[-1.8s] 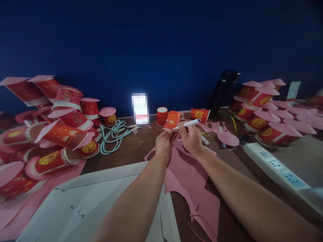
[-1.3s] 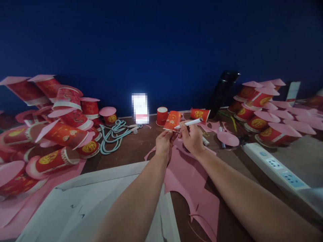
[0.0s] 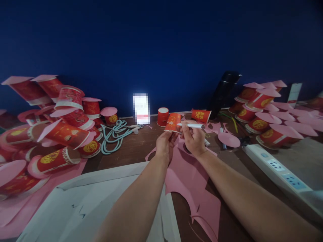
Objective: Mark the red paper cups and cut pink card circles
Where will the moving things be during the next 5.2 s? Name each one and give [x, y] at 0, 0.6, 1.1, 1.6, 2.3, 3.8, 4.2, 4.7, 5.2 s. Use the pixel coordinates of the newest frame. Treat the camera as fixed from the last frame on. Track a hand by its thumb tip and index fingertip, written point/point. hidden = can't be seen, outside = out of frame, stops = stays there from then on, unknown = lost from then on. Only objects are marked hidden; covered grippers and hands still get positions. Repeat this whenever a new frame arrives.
red paper cup with gold print: [174, 123] [177, 121] [181, 122] [180, 121] [186, 124] [185, 123] [183, 122] [182, 122] [178, 119]
white marker pen: [192, 125] [194, 125] [196, 122] [198, 122] [202, 123] hidden hidden [195, 122] hidden
left hand: [172, 131]/[171, 130] [175, 129]/[174, 129] [183, 131]/[182, 130] [175, 129]/[175, 127] [185, 131]/[187, 131] [180, 129]/[181, 129] [176, 128]/[177, 127] [192, 132]/[188, 128] [180, 128]/[179, 127]
right hand: [183, 125]/[181, 123] [187, 122]/[187, 119] [191, 119]/[187, 117] unknown

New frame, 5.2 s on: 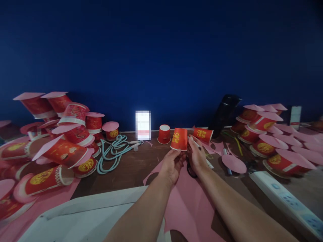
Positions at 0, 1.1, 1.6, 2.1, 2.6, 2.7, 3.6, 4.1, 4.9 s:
red paper cup with gold print: [180, 139] [181, 141] [182, 144] [180, 142] [172, 145] [173, 145] [171, 143] stops
white marker pen: hidden [194, 147] [197, 149] [194, 149] [187, 149] [188, 151] [188, 148] [188, 147] [189, 153]
left hand: [181, 149]/[180, 147] [182, 150]/[182, 148] [185, 152]/[187, 152] [186, 153]/[188, 150] [182, 152]/[180, 145] [181, 150]/[180, 145] [174, 147]/[174, 143] [174, 146]/[174, 142] [161, 142]/[170, 139]

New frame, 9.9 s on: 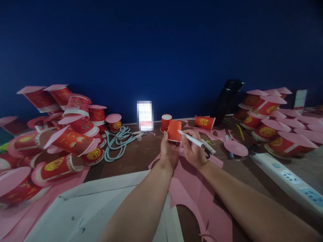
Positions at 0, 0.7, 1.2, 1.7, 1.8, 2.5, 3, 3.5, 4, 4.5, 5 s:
left hand: [166, 130]/[171, 128] [176, 133]/[174, 129] [179, 134]/[176, 129] [178, 132]/[176, 130] [178, 133]/[177, 130] [182, 135]/[179, 130] [182, 135]/[179, 130] [180, 135]/[177, 130] [178, 134]/[177, 130] stops
right hand: [183, 137]/[183, 133] [186, 135]/[184, 128] [185, 136]/[185, 130] [183, 137]/[185, 133] [184, 137]/[185, 133] [185, 137]/[186, 132] [185, 136]/[187, 132] [187, 134]/[187, 130] [186, 134]/[186, 130] [186, 135]/[187, 131] [191, 135]/[191, 128]

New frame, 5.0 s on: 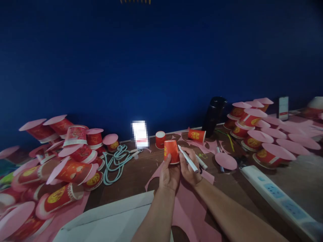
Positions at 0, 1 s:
right hand: [182, 155]/[181, 149] [177, 152]/[176, 143]

